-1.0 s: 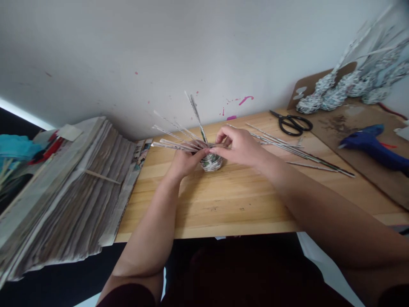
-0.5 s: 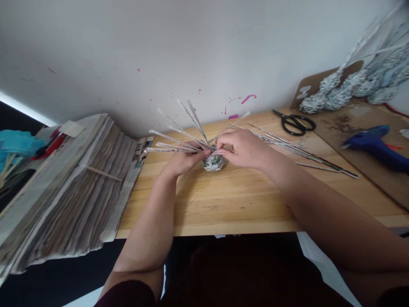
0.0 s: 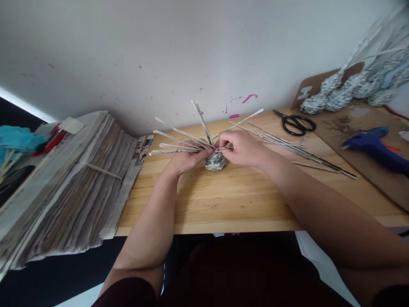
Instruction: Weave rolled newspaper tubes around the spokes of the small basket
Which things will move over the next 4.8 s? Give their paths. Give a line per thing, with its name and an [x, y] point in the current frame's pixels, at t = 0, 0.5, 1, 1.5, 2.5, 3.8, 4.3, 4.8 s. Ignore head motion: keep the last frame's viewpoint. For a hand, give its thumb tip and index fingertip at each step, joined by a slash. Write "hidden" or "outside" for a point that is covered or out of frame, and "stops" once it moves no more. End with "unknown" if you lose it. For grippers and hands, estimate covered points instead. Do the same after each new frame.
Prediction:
right hand: [223, 149]/[222, 151] [224, 145]/[220, 148] [217, 144]/[221, 147] [213, 149]/[215, 145] [219, 152]/[213, 147] [219, 144]/[216, 149] [212, 149]/[214, 152] [212, 147]/[215, 152]

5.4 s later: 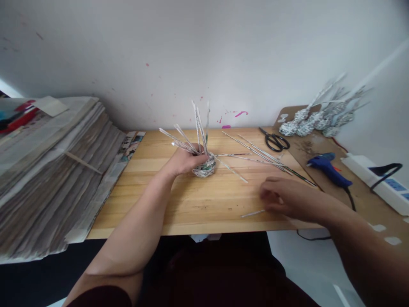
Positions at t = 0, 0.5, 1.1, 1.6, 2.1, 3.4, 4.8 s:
rolled newspaper tube: [266, 211] [278, 155] [247, 155] hidden hidden hidden hidden
left hand: [209, 158]/[204, 161] [209, 160]/[205, 162] [207, 163]/[205, 165] [209, 165]/[206, 165] [206, 164]/[205, 161] [202, 164]/[194, 155] [199, 159]/[194, 159]
right hand: [266, 202]/[264, 200] [277, 156]/[274, 160] [243, 153]/[240, 159] [209, 161]/[211, 159] [211, 161]/[211, 159] [208, 162]/[208, 157] [207, 165]/[204, 164]

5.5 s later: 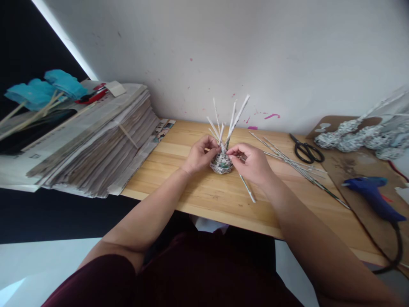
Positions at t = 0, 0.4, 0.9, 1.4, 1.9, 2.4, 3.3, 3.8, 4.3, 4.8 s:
left hand: [222, 149]/[216, 148] [222, 155]/[221, 150] [223, 155]/[223, 151] [226, 155]/[222, 146] [227, 154]/[225, 154] [223, 151]/[225, 153] [224, 147]/[223, 149] [225, 158]/[220, 151] [224, 159]/[220, 155] [227, 155]/[222, 155]

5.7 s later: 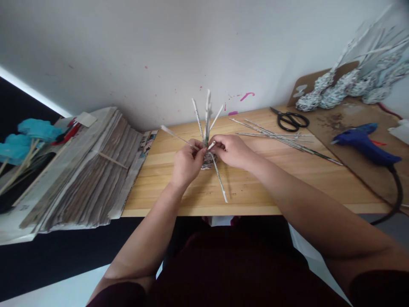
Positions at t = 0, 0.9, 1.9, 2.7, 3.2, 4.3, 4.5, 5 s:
left hand: [205, 150]/[204, 152] [203, 154]/[200, 151] stops
right hand: [213, 149]/[209, 151] [212, 153]/[208, 153] [203, 157]/[207, 158] [208, 143]/[212, 144] [203, 151]/[206, 151] [209, 151]/[214, 148] stops

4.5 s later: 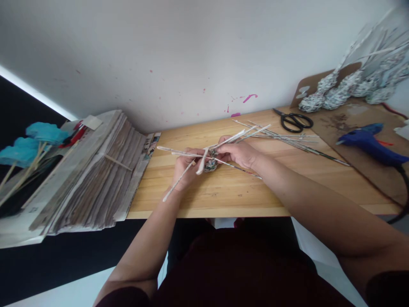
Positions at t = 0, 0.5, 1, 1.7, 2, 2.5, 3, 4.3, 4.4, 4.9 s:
right hand: [215, 152]/[220, 149] [215, 153]/[221, 150] [214, 152]/[221, 150] [208, 150]/[212, 152] [208, 147]/[208, 147] [214, 141]/[215, 144] [214, 139]/[217, 143] [205, 142]/[209, 145] [207, 140]/[210, 143] [211, 146]/[209, 142]

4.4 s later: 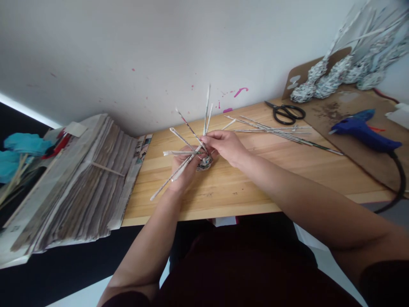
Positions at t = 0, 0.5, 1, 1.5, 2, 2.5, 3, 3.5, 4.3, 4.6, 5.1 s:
left hand: [205, 154]/[205, 154] [204, 152]/[203, 151] [203, 150]/[202, 155] [203, 150]/[202, 153] [205, 151]/[199, 152] [198, 151]/[196, 146] [197, 154]/[193, 144] [195, 153]/[194, 150] [192, 151]/[190, 148] stops
right hand: [197, 139]/[201, 142] [202, 145]/[201, 141] [212, 144]/[216, 124] [205, 150]/[204, 150] [210, 151]/[204, 151] [202, 151]/[205, 151] [202, 151]/[204, 151] [202, 152]/[204, 151] [201, 153]/[206, 152] [203, 151]/[206, 150] [205, 152]/[205, 153]

